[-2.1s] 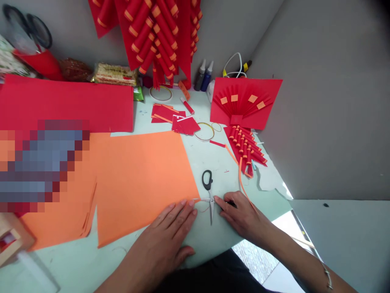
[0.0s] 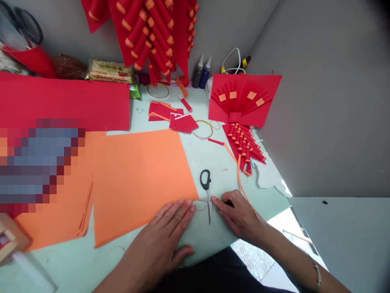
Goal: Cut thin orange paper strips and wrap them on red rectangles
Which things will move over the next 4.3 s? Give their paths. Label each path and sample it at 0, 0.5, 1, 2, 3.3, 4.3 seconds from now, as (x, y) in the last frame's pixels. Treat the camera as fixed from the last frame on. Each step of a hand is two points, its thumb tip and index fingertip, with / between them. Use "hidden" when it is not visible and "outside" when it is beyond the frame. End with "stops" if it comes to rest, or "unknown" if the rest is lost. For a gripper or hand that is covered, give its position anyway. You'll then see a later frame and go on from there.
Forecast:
small black-handled scissors: (209, 197) (209, 201) (204, 202) (203, 199) (203, 204) (200, 201)
orange paper sheet: (142, 180) (144, 184) (146, 185) (144, 183) (144, 184) (153, 184)
left hand: (193, 248)/(196, 210) (192, 251)/(195, 212) (189, 249)/(194, 213) (184, 252)/(184, 215) (185, 255)/(183, 216) (171, 233)/(185, 216)
right hand: (225, 211)/(213, 201) (223, 214)/(210, 201) (221, 216)/(207, 204) (219, 213)/(206, 201) (217, 219)/(204, 206) (214, 215)/(199, 205)

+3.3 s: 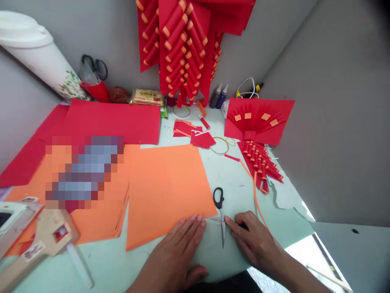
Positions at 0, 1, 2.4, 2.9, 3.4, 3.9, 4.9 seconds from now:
small black-handled scissors: (222, 216) (217, 213) (218, 216) (216, 216) (215, 217) (216, 221) (211, 219)
orange paper sheet: (169, 191) (176, 193) (175, 189) (173, 190) (173, 190) (174, 190) (177, 188)
left hand: (205, 269)/(205, 226) (190, 243)/(204, 227) (206, 265)/(205, 224) (197, 265)/(199, 229) (198, 266)/(199, 229) (199, 266)/(200, 228) (196, 269)/(193, 230)
right hand: (237, 234)/(223, 219) (234, 230)/(219, 217) (234, 234)/(221, 219) (230, 234)/(218, 218) (232, 237)/(219, 221) (230, 240)/(218, 222) (227, 236)/(215, 221)

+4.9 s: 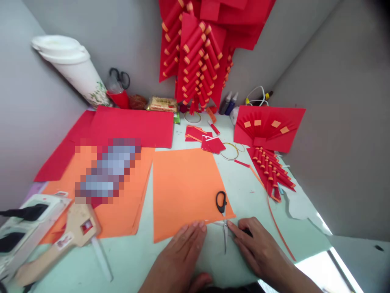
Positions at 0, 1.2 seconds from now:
smartphone in a red case: (110, 171) (115, 163)
left hand: (209, 271)/(208, 231) (119, 175)/(91, 158)
right hand: (239, 241)/(227, 225) (233, 189)/(230, 171)

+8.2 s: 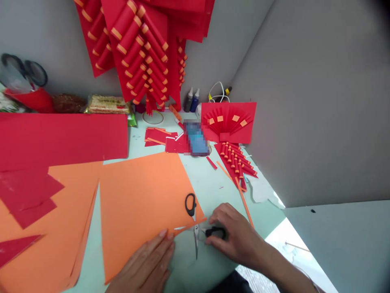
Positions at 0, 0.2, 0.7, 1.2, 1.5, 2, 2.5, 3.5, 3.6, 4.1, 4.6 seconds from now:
right hand: (209, 239)/(210, 228) (214, 247)/(209, 231) (210, 244)/(200, 230) (210, 243)/(198, 231) (211, 243)/(200, 231) (213, 245)/(201, 231) (211, 246)/(201, 229) (213, 246)/(203, 230) (212, 249)/(203, 229) (214, 243)/(203, 229) (212, 242)/(201, 228)

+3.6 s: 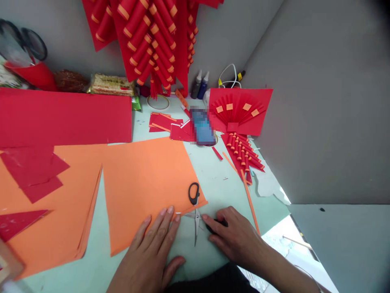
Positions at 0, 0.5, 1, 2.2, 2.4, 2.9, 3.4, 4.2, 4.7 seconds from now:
small black-handled scissors: (197, 214) (197, 212) (196, 211) (195, 211) (196, 212) (194, 214) (190, 215) (188, 217) (189, 219)
left hand: (183, 256)/(181, 219) (185, 252)/(181, 215) (186, 247)/(182, 211) (186, 248)/(181, 211) (186, 247)/(181, 211) (187, 247)/(181, 211) (187, 248)/(183, 211) (179, 262)/(173, 221) (178, 261)/(172, 220)
right hand: (212, 236)/(204, 217) (214, 230)/(204, 217) (212, 230)/(202, 216) (213, 231)/(200, 216) (213, 231)/(200, 217) (211, 233)/(198, 219) (209, 238)/(196, 222) (206, 238)/(193, 221) (206, 241)/(192, 224)

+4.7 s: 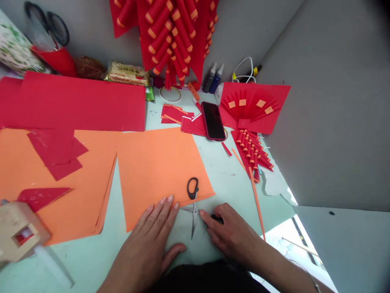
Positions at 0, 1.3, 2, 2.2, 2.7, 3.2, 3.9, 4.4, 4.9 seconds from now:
small black-handled scissors: (195, 208) (188, 211) (183, 214) (180, 214) (177, 217) (175, 218) (171, 221) (168, 221) (166, 222)
left hand: (184, 245)/(181, 207) (177, 251)/(172, 211) (176, 251)/(171, 212) (176, 252)/(170, 212) (169, 263)/(160, 217) (169, 263)/(161, 218) (169, 263)/(161, 218) (157, 273)/(147, 227) (159, 267)/(148, 225)
right hand: (211, 230)/(198, 213) (204, 233)/(192, 216) (199, 237)/(186, 219) (198, 238)/(184, 220) (195, 239)/(182, 221) (193, 240)/(180, 221) (188, 244)/(175, 225) (187, 244)/(174, 225) (185, 245)/(171, 224)

